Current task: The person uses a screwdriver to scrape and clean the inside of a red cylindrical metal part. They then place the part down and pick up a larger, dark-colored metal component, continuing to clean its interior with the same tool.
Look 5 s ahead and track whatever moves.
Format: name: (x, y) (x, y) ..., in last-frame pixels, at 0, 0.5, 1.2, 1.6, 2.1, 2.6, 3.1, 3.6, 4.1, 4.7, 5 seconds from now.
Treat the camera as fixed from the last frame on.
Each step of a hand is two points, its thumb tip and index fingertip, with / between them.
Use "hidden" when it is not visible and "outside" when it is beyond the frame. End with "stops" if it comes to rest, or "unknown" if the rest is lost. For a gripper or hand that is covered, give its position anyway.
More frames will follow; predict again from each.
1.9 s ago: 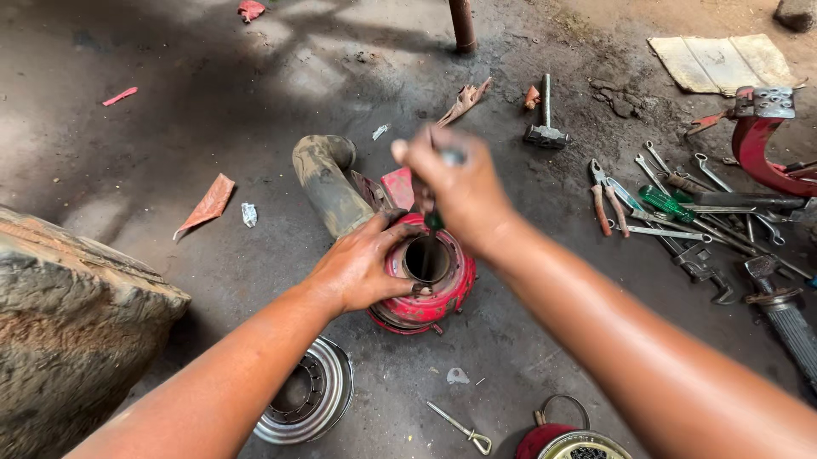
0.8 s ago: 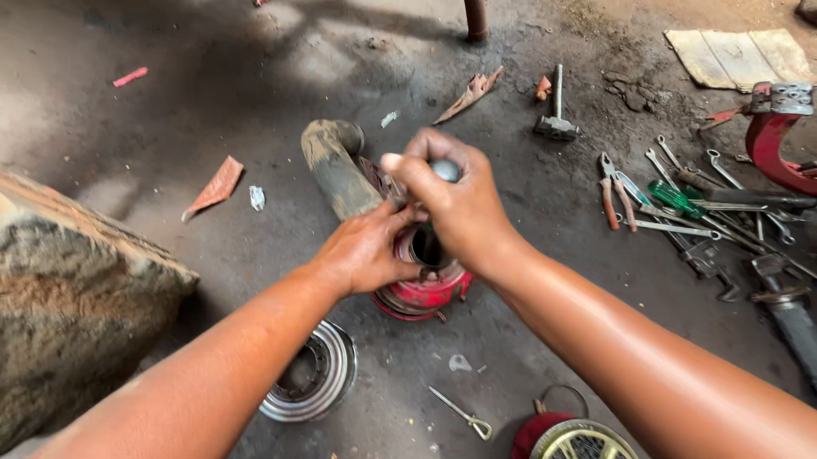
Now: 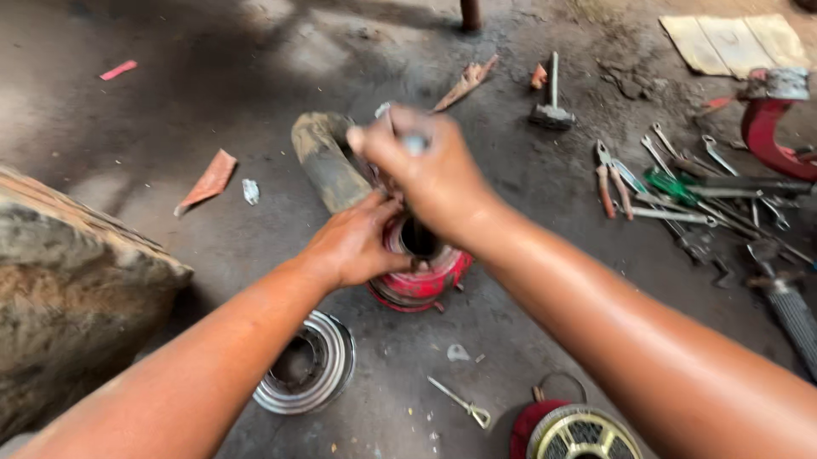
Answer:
green-handled screwdriver: (414, 172) (500, 216) (487, 216) (457, 180) (478, 201) (548, 182) (549, 168) (526, 193) (492, 215) (510, 155) (426, 258)
red cylindrical metal housing with hose: (416, 252) (451, 258) (444, 262) (444, 262) (451, 259) (461, 252) (466, 254) (471, 256) (465, 269) (472, 270) (495, 245)
left hand: (416, 265)/(416, 207) (444, 272)/(440, 203) (440, 278)/(439, 208) (442, 274)/(434, 222) (454, 270)/(453, 198) (462, 267)/(456, 199) (467, 272)/(456, 202) (474, 268)/(466, 195) (465, 278)/(458, 202) (478, 281)/(479, 210) (474, 274)/(473, 208)
right hand: (356, 137)/(377, 161) (502, 121)/(510, 143) (472, 109)/(465, 136) (395, 137)/(426, 164) (452, 126)/(460, 154) (589, 57)/(589, 99) (569, 70)/(572, 104) (492, 114)/(497, 140) (454, 144)/(470, 169) (395, 102)/(421, 145) (384, 274)/(427, 275)

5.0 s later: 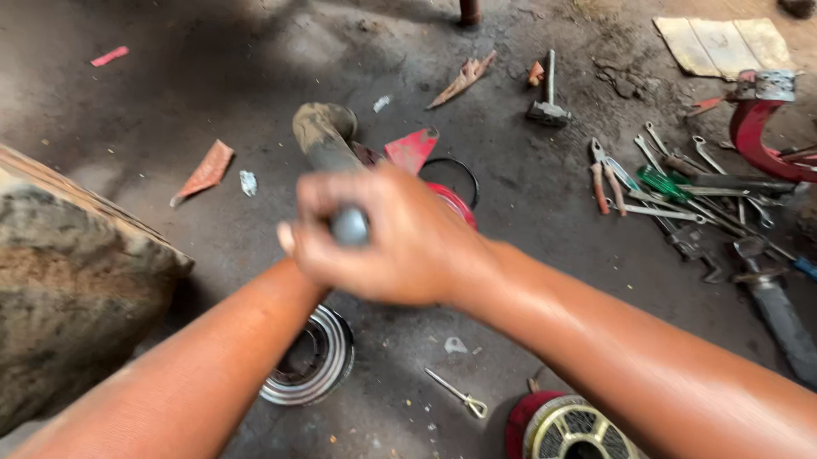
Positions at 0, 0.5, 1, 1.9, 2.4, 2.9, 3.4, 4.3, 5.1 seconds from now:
green-handled screwdriver: (354, 227) (424, 182) (434, 208) (447, 162) (421, 175) (416, 183) (419, 163) (418, 194) (418, 194)
red cylindrical metal housing with hose: (440, 223) (418, 252) (415, 248) (417, 241) (411, 242) (415, 242) (413, 238) stops
left hand: (421, 249)/(422, 191) (433, 248)/(434, 197) (418, 256)/(417, 203) (419, 257)/(412, 195) (413, 256)/(408, 191) (413, 252)/(410, 194) (417, 251)/(412, 191) (411, 210)/(408, 194) (414, 214)/(415, 194)
right hand: (316, 239)/(356, 241) (366, 169)/(391, 184) (383, 179)/(404, 195) (435, 86)/(445, 114) (386, 104)/(393, 132) (385, 97)/(397, 119) (394, 78)/(414, 102) (519, 8)/(486, 47) (494, 52)/(469, 73)

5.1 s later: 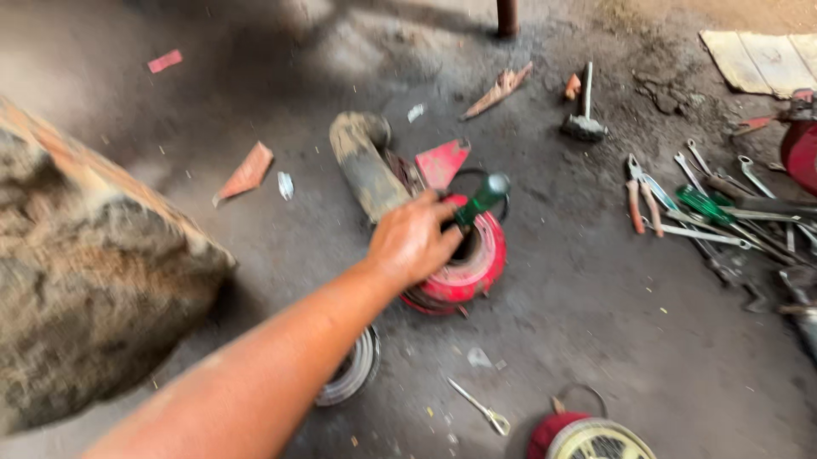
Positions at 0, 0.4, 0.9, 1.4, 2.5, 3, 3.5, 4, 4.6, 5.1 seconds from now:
green-handled screwdriver: (467, 215) (467, 215) (467, 215) (464, 210) (492, 194) (504, 187) (494, 179) (479, 198) (491, 202) (491, 183)
left hand: (459, 233)/(459, 212) (466, 233)/(467, 218) (463, 231)/(460, 217) (457, 233)/(450, 214) (461, 271)/(461, 212) stops
right hand: (566, 77)/(531, 95) (589, 58)/(551, 78) (593, 148)/(584, 144) (459, 184)/(461, 178) (478, 111)/(488, 145) (489, 100)/(494, 135) (457, 105)/(467, 148) (448, 136)/(457, 168) (460, 178)/(487, 205) (473, 111)/(479, 160)

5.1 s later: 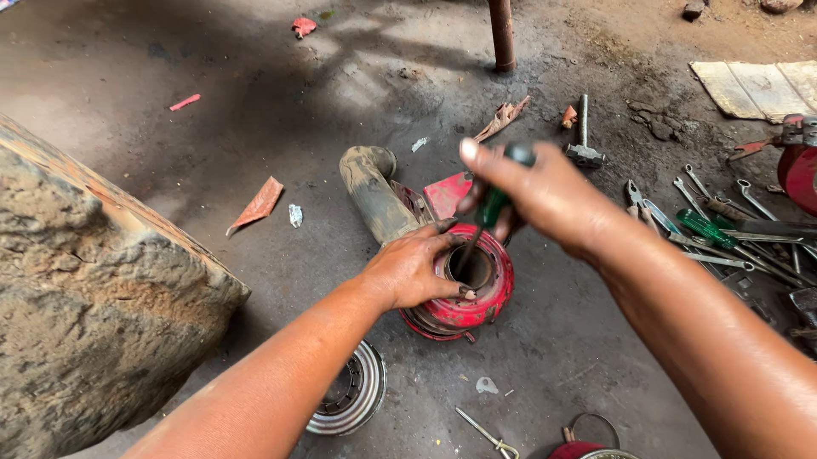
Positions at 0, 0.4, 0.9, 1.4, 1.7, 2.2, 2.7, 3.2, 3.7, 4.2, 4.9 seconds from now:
green-handled screwdriver: (488, 214) (477, 228) (486, 215) (480, 222) (480, 222) (485, 216) (475, 254) (474, 236) (475, 229) (482, 226) (498, 203)
left hand: (461, 294)/(460, 238) (460, 294)/(459, 239) (465, 294)/(461, 237) (447, 221)/(434, 202) (456, 235)/(444, 216) (467, 278)/(453, 237) (466, 292)/(458, 241) (468, 294)/(463, 240) (454, 295)/(453, 233) stops
right hand: (468, 149)/(476, 192) (453, 180)/(468, 217) (470, 162)/(474, 198) (467, 178)/(471, 207) (464, 180)/(465, 214) (470, 172)/(472, 201) (447, 255)/(452, 250) (433, 216)/(467, 223) (432, 198)/(460, 218) (442, 191)/(465, 213) (473, 141)/(484, 174)

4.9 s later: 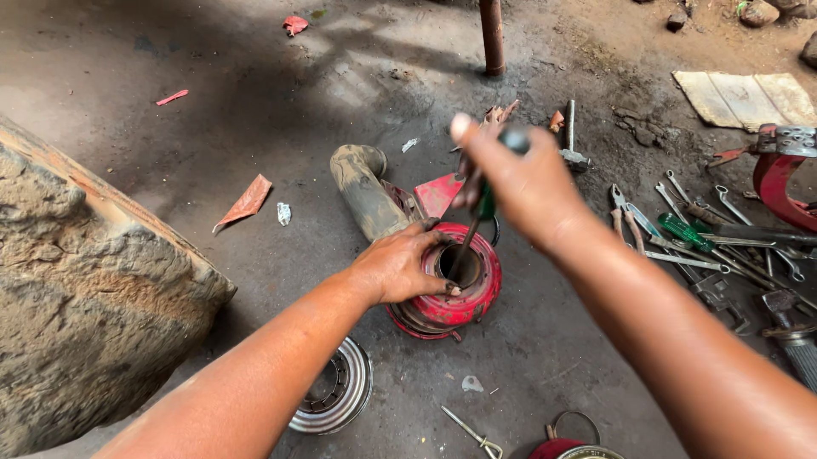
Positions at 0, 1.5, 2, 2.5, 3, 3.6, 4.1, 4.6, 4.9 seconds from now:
green-handled screwdriver: (485, 204) (450, 227) (483, 203) (469, 215) (439, 222) (478, 259) (481, 253) (476, 235) (437, 222)
left hand: (447, 294)/(441, 238) (452, 292)/(446, 237) (452, 292)/(451, 236) (443, 270)/(435, 237) (434, 252)/(431, 233) (468, 293)/(462, 236) (468, 294)/(462, 238) (450, 295)/(450, 231) (451, 293)/(446, 243)
right hand: (461, 143)/(472, 176) (418, 168)/(434, 192) (460, 148)/(463, 172) (458, 140)/(461, 169) (404, 185)/(413, 203) (454, 233)/(464, 255) (457, 250)/(477, 248) (450, 234)/(457, 229) (407, 214)/(422, 213)

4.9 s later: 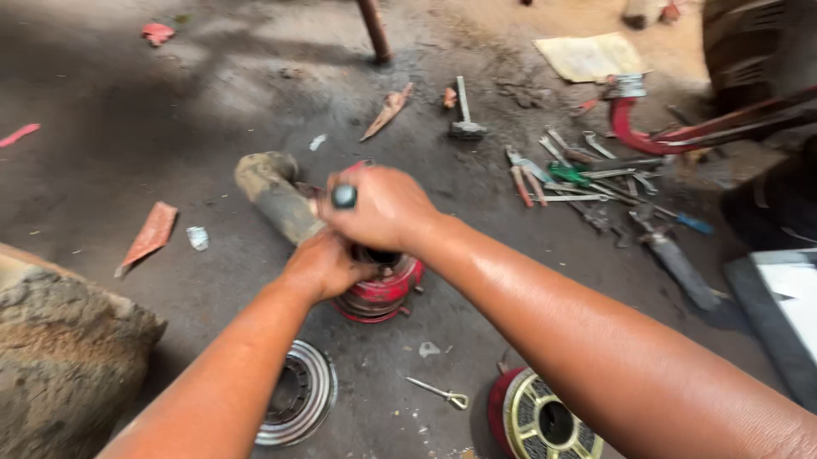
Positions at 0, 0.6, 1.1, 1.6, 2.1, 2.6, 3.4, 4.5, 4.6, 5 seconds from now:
green-handled screwdriver: (350, 208) (397, 191) (416, 194) (385, 210) (398, 180) (397, 195) (398, 174) (380, 212) (385, 195) (375, 194)
left hand: (380, 273)/(364, 229) (396, 260)/(372, 209) (398, 262)/(374, 213) (386, 266)/(366, 222) (384, 266)/(366, 224) (382, 266)/(363, 223) (384, 267)/(363, 225) (386, 264)/(361, 215) stops
right hand: (319, 206)/(333, 203) (372, 155)/(381, 180) (389, 138)/(399, 167) (355, 167)/(377, 191) (369, 132)/(384, 159) (366, 150)/(376, 174) (367, 122)/(380, 151) (346, 168)/(359, 190) (343, 151)/(366, 142) (337, 140)/(357, 165)

